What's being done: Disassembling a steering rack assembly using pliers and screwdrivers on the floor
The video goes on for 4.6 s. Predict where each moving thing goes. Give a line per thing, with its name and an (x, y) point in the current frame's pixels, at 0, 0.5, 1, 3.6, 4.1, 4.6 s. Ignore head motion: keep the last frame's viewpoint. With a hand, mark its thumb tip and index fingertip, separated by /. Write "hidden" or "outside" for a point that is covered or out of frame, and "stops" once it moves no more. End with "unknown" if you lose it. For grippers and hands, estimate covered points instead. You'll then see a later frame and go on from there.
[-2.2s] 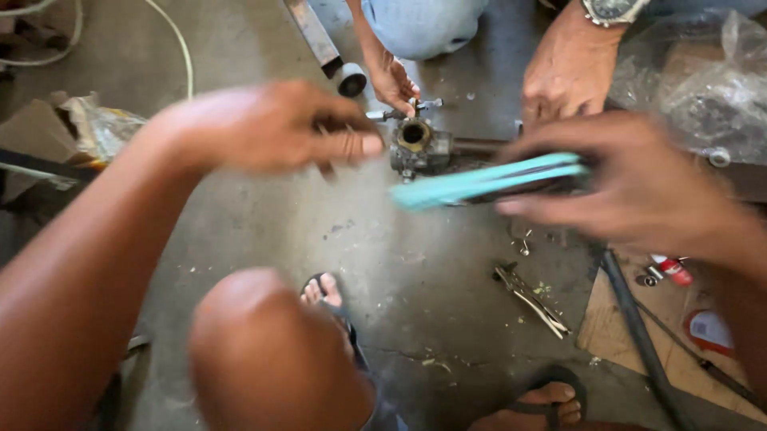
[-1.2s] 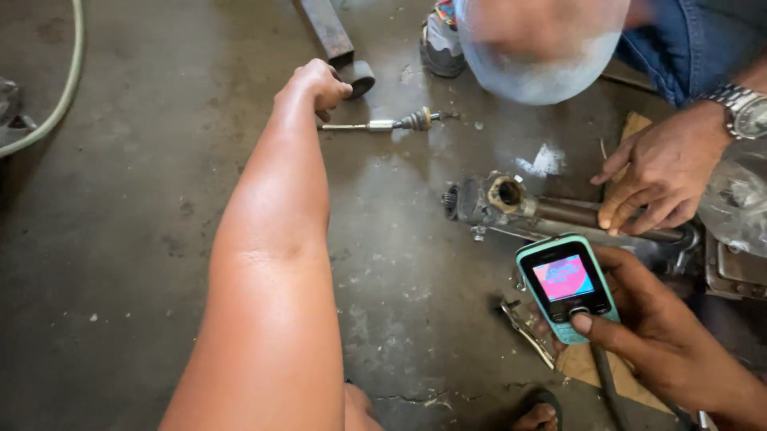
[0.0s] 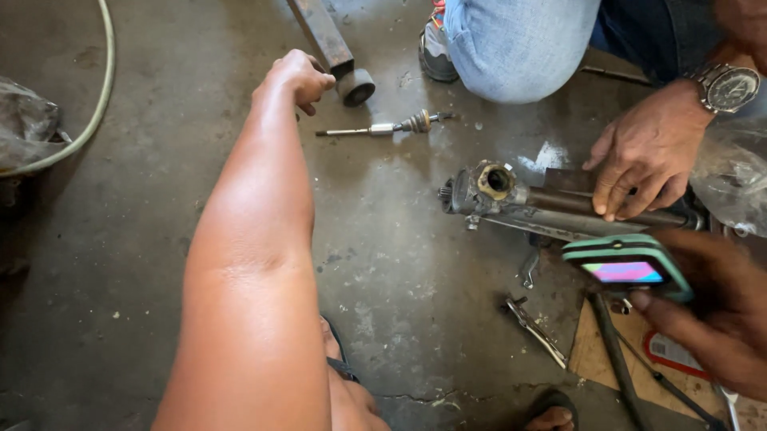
teal keypad phone: (626, 266) (647, 277) (652, 283) hidden hidden (571, 205)
left hand: (331, 80)/(327, 84) (329, 81)/(323, 84) (340, 80)/(339, 83) (418, 218)/(466, 189) (422, 220)/(462, 182) (442, 193)/(452, 184)
right hand: (640, 307)/(651, 239) (662, 314)/(670, 256) (666, 313)/(660, 263) unknown

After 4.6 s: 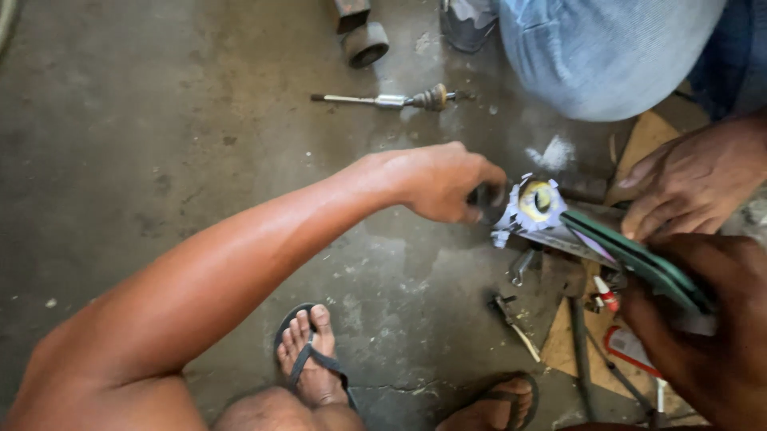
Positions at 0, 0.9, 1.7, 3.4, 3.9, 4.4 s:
teal keypad phone: (638, 263) (633, 241) (660, 261) hidden hidden (664, 285)
metal lever shaft with rubber boot: (393, 101) (393, 101) (393, 101) (424, 96) (415, 165) (498, 190)
left hand: (476, 214)/(487, 202) (520, 245)/(538, 185) (518, 204)/(506, 223) (419, 115)/(415, 75) (454, 160)/(485, 103) (495, 208)/(550, 166)
right hand: (623, 291)/(664, 243) (627, 268)/(665, 220) (652, 277)/(702, 235) unknown

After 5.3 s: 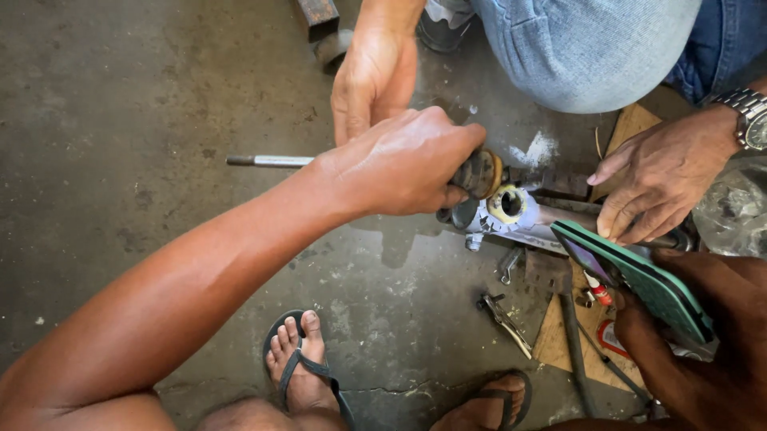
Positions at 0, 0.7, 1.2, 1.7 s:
metal lever shaft with rubber boot: (401, 168) (397, 153) (391, 157) (416, 139)
left hand: (452, 190)/(452, 157) (475, 150)/(493, 133) (495, 235)/(477, 259) (465, 322)/(467, 328)
right hand: (630, 303)/(667, 254) (622, 304)/(640, 255) (615, 304)/(644, 247) (618, 308)/(641, 259)

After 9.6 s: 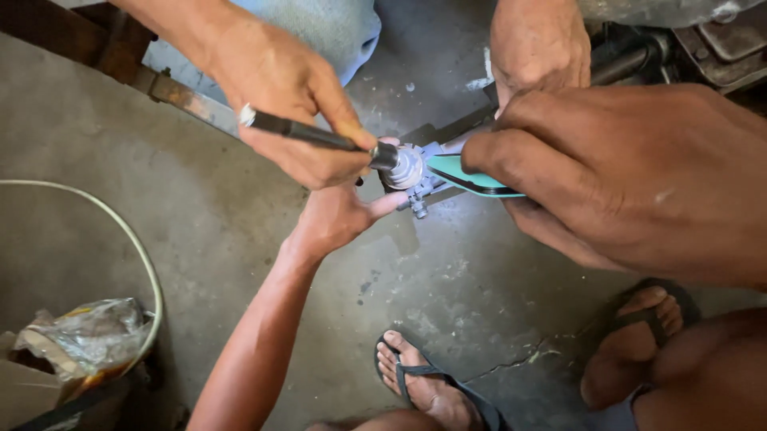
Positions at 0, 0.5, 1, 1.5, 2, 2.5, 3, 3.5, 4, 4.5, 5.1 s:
left hand: (406, 198)/(390, 140) (411, 197)/(385, 143) (410, 197)/(376, 151) (410, 202)/(383, 155) (407, 203)/(370, 169) (410, 203)/(378, 160) (408, 201)/(385, 170) (411, 204)/(389, 150) (399, 213)/(375, 168) (359, 220)/(356, 172) (381, 225)/(377, 177)
right hand: (528, 204)/(479, 142) (523, 191)/(469, 144) (518, 196)/(471, 138) (508, 203)/(470, 135) (504, 194)/(466, 133) (503, 186)/(462, 128) (503, 186)/(465, 126) (508, 186)/(465, 128) (493, 190)/(459, 135) (487, 177)/(451, 133) (503, 184)/(462, 135)

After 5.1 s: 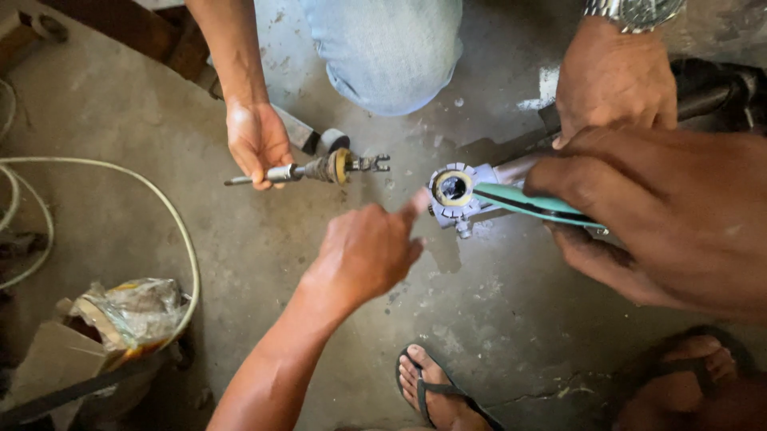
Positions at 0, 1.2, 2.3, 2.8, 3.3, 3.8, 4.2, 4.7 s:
teal keypad phone: (536, 206) (476, 162) (485, 155) (498, 172) (490, 146) (508, 139) (530, 137) (549, 133)
left hand: (422, 242)/(422, 194) (400, 222)/(419, 227) (426, 230)/(421, 242) (421, 236)/(419, 241) (490, 338)/(482, 324) (483, 320)/(478, 305) (455, 317)/(442, 302) (486, 262)/(440, 218)
right hand: (562, 222)/(526, 170) (515, 190)/(475, 135) (506, 183)/(488, 133) (514, 205)/(503, 154) (501, 166)/(488, 120) (513, 154)/(508, 109) (534, 155)/(532, 115) (560, 145)/(546, 108)

